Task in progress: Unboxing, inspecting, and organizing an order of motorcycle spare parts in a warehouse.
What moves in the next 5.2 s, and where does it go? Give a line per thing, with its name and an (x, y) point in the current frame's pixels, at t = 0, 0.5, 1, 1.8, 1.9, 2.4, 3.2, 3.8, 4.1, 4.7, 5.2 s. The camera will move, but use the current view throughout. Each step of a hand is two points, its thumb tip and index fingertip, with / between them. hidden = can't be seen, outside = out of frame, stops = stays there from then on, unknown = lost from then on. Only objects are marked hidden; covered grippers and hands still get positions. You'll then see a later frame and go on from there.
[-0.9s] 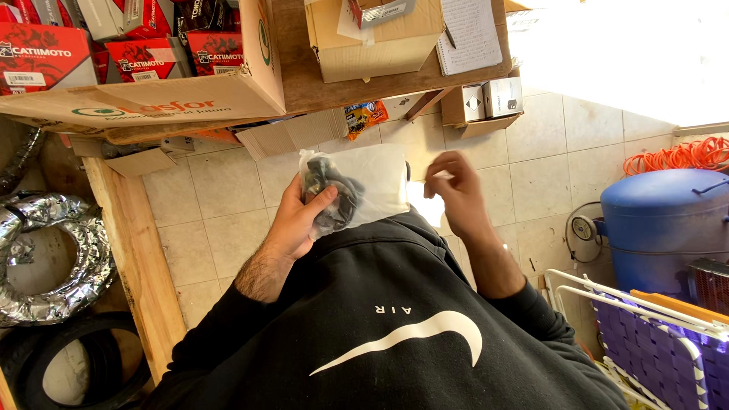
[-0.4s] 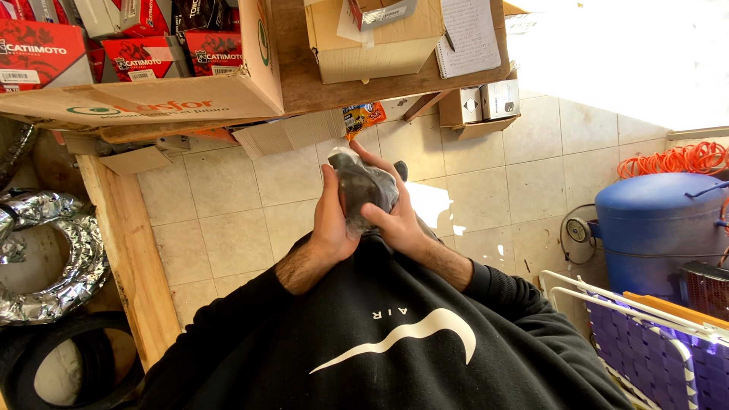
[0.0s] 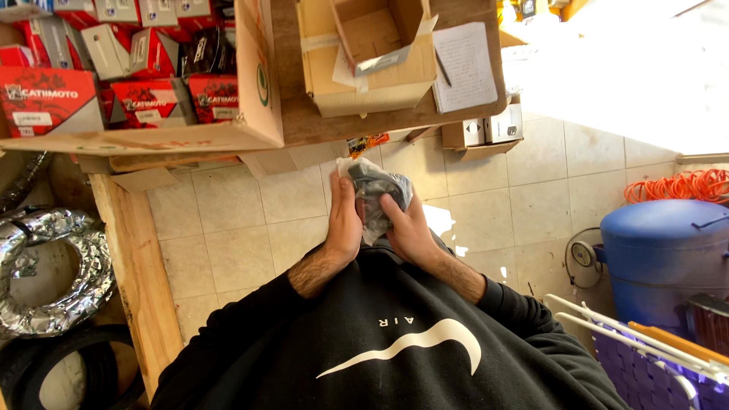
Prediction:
dark spare part in translucent plastic bag: (376, 196) (415, 118) (412, 53) (355, 40) (357, 49) (356, 48) hidden hidden hidden hidden hidden
small red and grey Catimoto box: (377, 34) (377, 34) (377, 34) (365, 55) (366, 60) (368, 58) (362, 51) (361, 58) (362, 55) (360, 58) (373, 74)
left hand: (338, 179)/(351, 166) (380, 105)/(391, 105) (357, 58)/(330, 40) (322, 46)/(316, 52) (323, 47)/(317, 52) (330, 47)/(321, 44) (343, 45)/outside (346, 81)/(355, 31) (349, 74)/(349, 24) (346, 60)/(328, 8) (359, 65)/(335, 17)
right hand: (382, 198)/(384, 179) (423, 107)/(424, 93) (407, 53)/(419, 34) (363, 63)/(359, 22) (373, 76)/(368, 37) (375, 51)/(371, 48) (379, 48)/(373, 34) (379, 60)/(375, 44) (378, 72)/(374, 33) (374, 72)/(387, 34) (401, 78)/(409, 53)

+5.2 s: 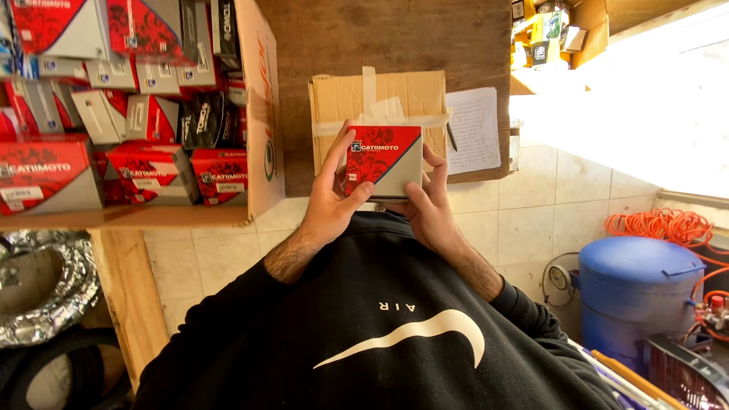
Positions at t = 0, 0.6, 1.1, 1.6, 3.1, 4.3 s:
small red and grey Catimoto box: (384, 163) (392, 247) (319, 350) outside outside outside
left hand: (375, 186)/(353, 132) (403, 269)/(342, 232) (362, 365)/(304, 361) outside outside outside
right hand: (414, 185)/(423, 152) (415, 241)/(412, 189) (326, 334)/(304, 296) outside outside outside

